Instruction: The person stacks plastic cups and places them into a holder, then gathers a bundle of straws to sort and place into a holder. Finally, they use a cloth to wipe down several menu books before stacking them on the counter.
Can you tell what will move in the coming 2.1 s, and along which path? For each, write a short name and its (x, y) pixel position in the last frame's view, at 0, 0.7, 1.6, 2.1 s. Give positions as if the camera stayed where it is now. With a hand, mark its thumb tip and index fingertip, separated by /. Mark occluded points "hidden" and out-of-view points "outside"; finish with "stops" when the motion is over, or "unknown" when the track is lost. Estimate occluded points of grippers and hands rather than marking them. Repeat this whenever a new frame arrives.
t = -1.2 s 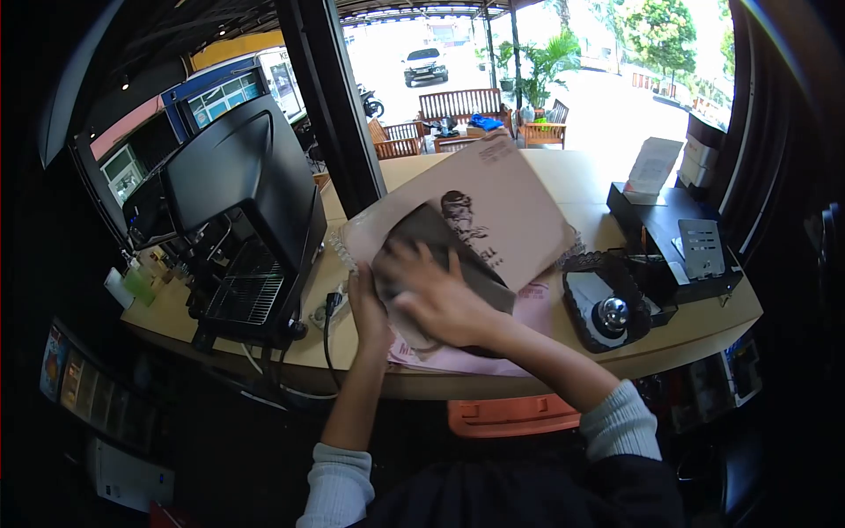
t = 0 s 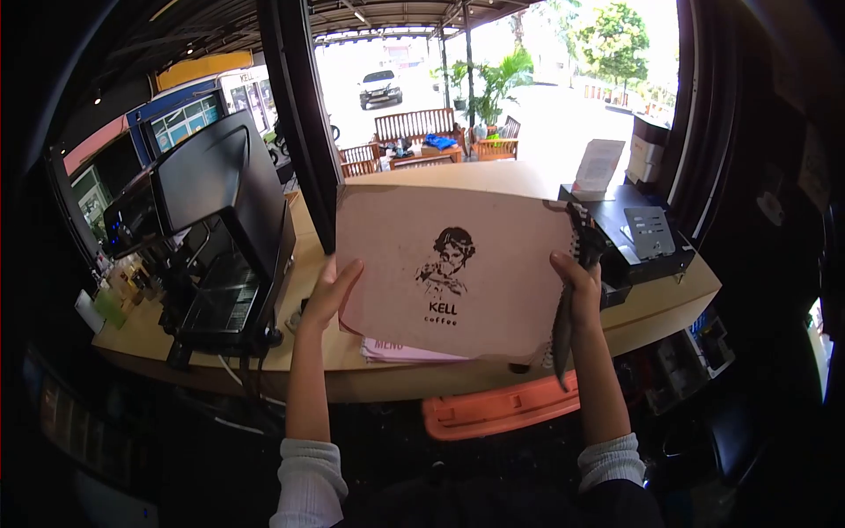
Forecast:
pink spiral-bound menu book: (452, 273) (433, 266) (454, 303) (441, 318)
dark grey cloth: (578, 284) (468, 296) (559, 307) (560, 315)
left hand: (356, 258)/(342, 239) (376, 334)/(405, 333) (358, 300)/(357, 295) (365, 302)/(369, 306)
right hand: (558, 251)/(561, 237) (403, 354)/(406, 292) (534, 284)/(530, 282) (582, 257)/(570, 254)

